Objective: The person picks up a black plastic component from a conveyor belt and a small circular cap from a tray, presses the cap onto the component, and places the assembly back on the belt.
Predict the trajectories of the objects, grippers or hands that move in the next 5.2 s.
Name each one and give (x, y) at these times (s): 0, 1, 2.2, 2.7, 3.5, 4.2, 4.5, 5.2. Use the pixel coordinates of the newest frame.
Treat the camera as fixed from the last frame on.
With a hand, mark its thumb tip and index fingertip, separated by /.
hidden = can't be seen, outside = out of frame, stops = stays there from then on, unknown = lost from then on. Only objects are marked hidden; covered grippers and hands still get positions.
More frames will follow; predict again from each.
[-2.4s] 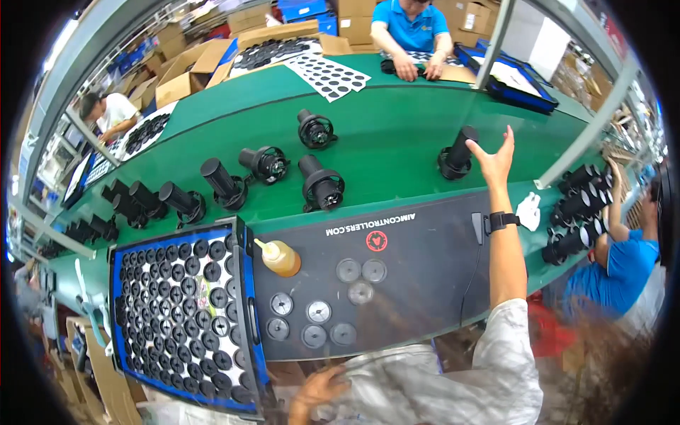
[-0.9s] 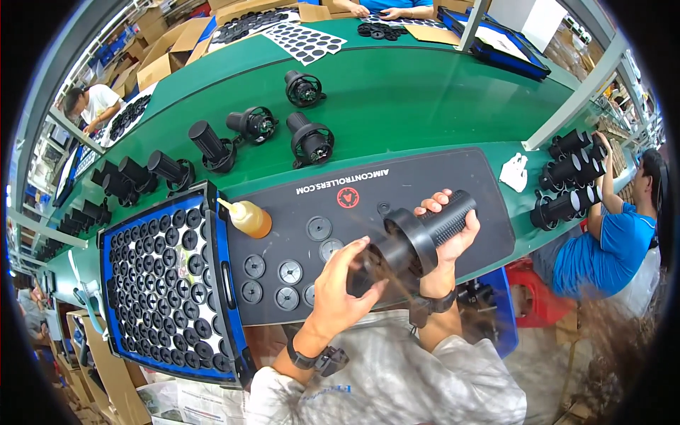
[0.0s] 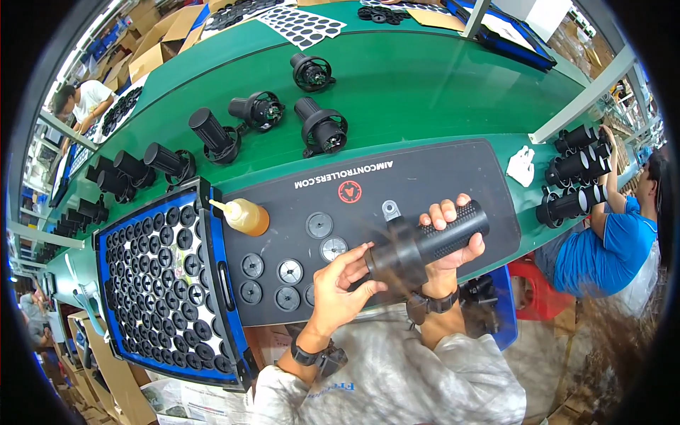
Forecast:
black cylindrical component with ring mount: (425, 242) (454, 136) (429, 94) stops
black cylindrical component with ring mount: (320, 126) (320, 126) (419, 145) (397, 237) (408, 240) (390, 239) (406, 243) (413, 254)
small round black cap: (319, 224) (319, 224) (324, 265) (340, 275) (345, 277) (333, 275) (343, 283) (354, 283)
left hand: (382, 287)/(366, 245) (317, 241)/(322, 209) (338, 284)/(317, 242) (358, 288)/(335, 253) (362, 297)/(338, 255) (354, 295)/(321, 255) (360, 301)/(332, 259) (368, 303)/(348, 261)
right hand: (484, 239)/(465, 200) (461, 114)/(473, 105) (440, 136)/(441, 90) (462, 199)/(436, 177) (474, 207)/(443, 178) (453, 205)/(428, 184) (472, 202)/(444, 185) (487, 222)/(462, 192)

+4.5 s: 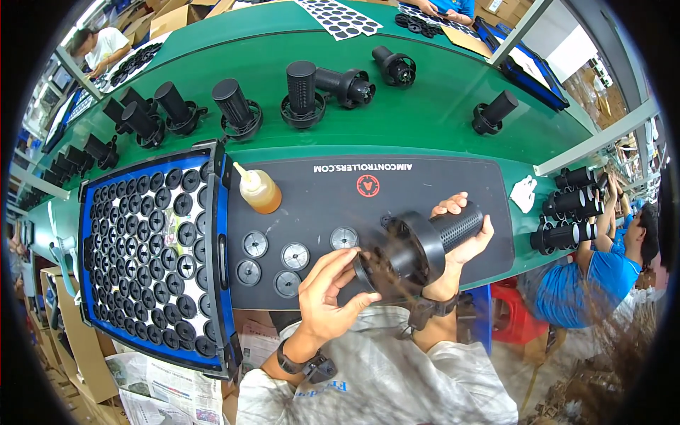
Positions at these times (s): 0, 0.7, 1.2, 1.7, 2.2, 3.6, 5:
black cylindrical component with ring mount: (423, 244) (428, 255) (431, 255) (433, 260) (453, 248) (508, 124) (508, 124)
black cylindrical component with ring mount: (393, 66) (393, 66) (393, 66) (393, 66) (393, 66) (432, 83) (412, 239)
small round black cap: (344, 239) (344, 239) (344, 239) (344, 239) (344, 239) (336, 231) (341, 279)
left hand: (376, 294)/(355, 248) (382, 297)/(367, 253) (377, 286)/(373, 252) (378, 284)/(377, 255) (369, 281)/(360, 247) (342, 261)/(317, 218) (325, 271)/(343, 241)
right hand: (488, 216)/(466, 195) (503, 235)/(485, 204) (498, 233)/(484, 217) (499, 231)/(488, 224) (520, 234)/(508, 219) (426, 80)/(439, 75) (463, 206)/(439, 185)

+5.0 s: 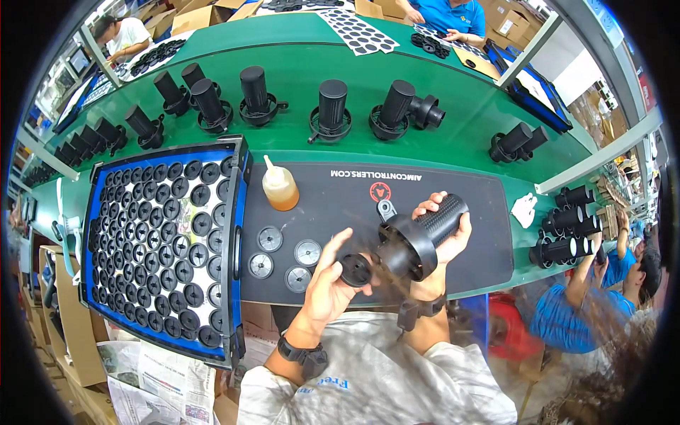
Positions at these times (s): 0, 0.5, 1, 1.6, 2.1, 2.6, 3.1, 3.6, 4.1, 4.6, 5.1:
black cylindrical component with ring mount: (420, 239) (410, 240) (415, 244) (422, 244) (459, 214) (502, 142) (515, 147) stops
black cylindrical component with ring mount: (424, 110) (424, 110) (424, 110) (424, 110) (424, 110) (424, 110) (464, 117) (496, 183) (427, 249) (428, 252) (423, 240)
small round black cap: (299, 279) (299, 279) (299, 279) (299, 279) (299, 279) (289, 269) (326, 251) (354, 269) (375, 283) (377, 279) hidden
left hand: (339, 263)/(356, 238) (371, 279)/(361, 241) (364, 275)/(375, 256) (334, 280)/(347, 276) (307, 296)/(285, 262) (308, 280)/(284, 251) (306, 252)/(309, 230) (357, 298)/(349, 254) (382, 305)/(369, 265) (385, 300)/(370, 261) (362, 287)/(341, 245)
right hand: (467, 212)/(445, 193) (468, 223)/(447, 193) (479, 229)/(453, 196) (496, 227)/(469, 214) (499, 199)/(482, 187) (524, 128)/(526, 123) (457, 111)/(469, 105) (526, 181)/(538, 149) (488, 224)/(459, 202) (494, 235)/(463, 206) (493, 222)/(468, 203)

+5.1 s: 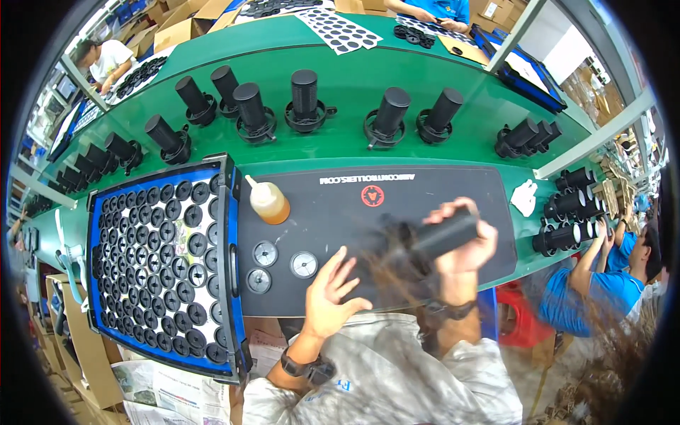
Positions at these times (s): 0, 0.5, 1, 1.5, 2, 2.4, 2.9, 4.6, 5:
black cylindrical component with ring mount: (423, 244) (476, 201) (497, 129) (507, 132) (516, 134) stops
black cylindrical component with ring mount: (439, 116) (439, 116) (439, 116) (493, 132) (438, 243) (423, 252) (422, 259) (508, 132) (508, 132)
black cylindrical component with ring mount: (388, 117) (388, 117) (388, 117) (388, 117) (388, 117) (388, 117) (388, 117) (388, 117) (456, 171)
small round black cap: (304, 265) (304, 265) (302, 261) (342, 255) (367, 290) (367, 287) (369, 287) hidden hidden
small round black cap: (327, 288) (327, 288) (327, 288) (327, 288) (327, 288) (327, 288) (327, 288) (342, 255) (336, 268)
left hand: (363, 295)/(339, 254) (306, 283)/(306, 247) (321, 271)/(294, 239) (333, 261)/(333, 229) (375, 310)/(366, 261) (373, 306)/(367, 270) (362, 286)/(379, 278) (336, 266)/(328, 237) (342, 283)/(326, 242)
right hand: (496, 221)/(468, 202) (515, 192)/(498, 177) (514, 113)/(520, 108) (502, 122)/(524, 109) (495, 216)/(469, 189) (488, 225)/(460, 192) (501, 237)/(466, 198) (476, 108)/(489, 98) (479, 156)/(485, 129)

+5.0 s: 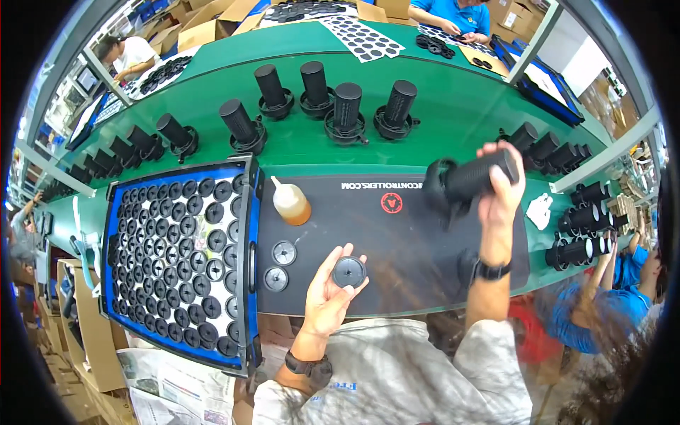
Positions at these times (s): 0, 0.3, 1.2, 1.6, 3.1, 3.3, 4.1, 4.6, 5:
black cylindrical component with ring mount: (467, 183) (414, 251) (405, 240) (415, 246) (399, 253) (420, 242) (487, 167) (509, 126) (509, 139)
black cylindrical component with ring mount: (396, 109) (396, 109) (396, 109) (396, 109) (396, 109) (396, 109) (396, 109) (396, 109) (474, 121)
small round black cap: (348, 272) (367, 277) (359, 279) (352, 281) (366, 274) hidden hidden hidden hidden
small round black cap: (276, 278) (276, 278) (276, 278) (276, 278) (276, 278) (276, 278) (278, 283) (312, 275) (339, 279)
left hand: (353, 287)/(340, 247) (375, 295)/(358, 253) (367, 302)/(350, 259) (365, 302)/(343, 264) (373, 293)/(359, 256) (354, 304)/(339, 267) (290, 290)/(265, 266) (327, 283)/(297, 256) (354, 297)/(326, 253)
right hand: (490, 168)/(497, 142) (464, 228)/(445, 208) (471, 221)/(447, 206) (475, 226)/(454, 207) (459, 231)/(442, 213) (499, 225)/(476, 207) (528, 160)/(516, 148) (517, 108)/(529, 104) (479, 109)/(499, 101)

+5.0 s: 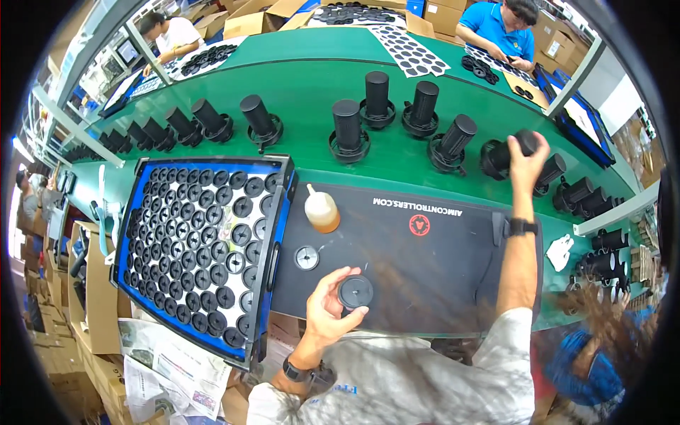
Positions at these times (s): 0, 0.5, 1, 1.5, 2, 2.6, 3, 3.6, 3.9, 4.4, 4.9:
black cylindrical component with ring mount: (507, 154) (450, 285) (449, 284) (448, 293) (444, 293) (481, 266) (535, 203) (545, 176) stops
black cylindrical component with ring mount: (452, 143) (452, 143) (452, 143) (452, 143) (452, 143) (452, 143) (452, 143) (495, 147) (506, 175) (438, 270) (434, 270)
small round black cap: (355, 291) (384, 304) (384, 299) (398, 305) (392, 301) hidden hidden hidden hidden hidden hidden
small round black cap: (306, 257) (306, 257) (306, 257) (306, 257) (306, 257) (306, 257) (299, 267) (377, 270) (373, 282) (385, 294) (383, 294)
left hand: (366, 310)/(346, 264) (392, 320)/(390, 280) (378, 303)/(389, 282) (405, 332)/(398, 290) (398, 321)/(393, 285) (327, 283)/(308, 253) (310, 278)/(289, 252) (376, 285)/(366, 242) (382, 301)/(373, 257) (399, 310)/(388, 267) (390, 318)/(383, 269)
right hand: (512, 139)/(532, 132) (498, 268)/(485, 245) (499, 269)/(481, 249) (508, 288)/(494, 254) (509, 290)/(489, 256) (530, 275)/(513, 251) (564, 199)/(555, 185) (497, 143)/(508, 127) (511, 172)/(531, 150) (481, 249)/(468, 230) (487, 258)/(474, 228)

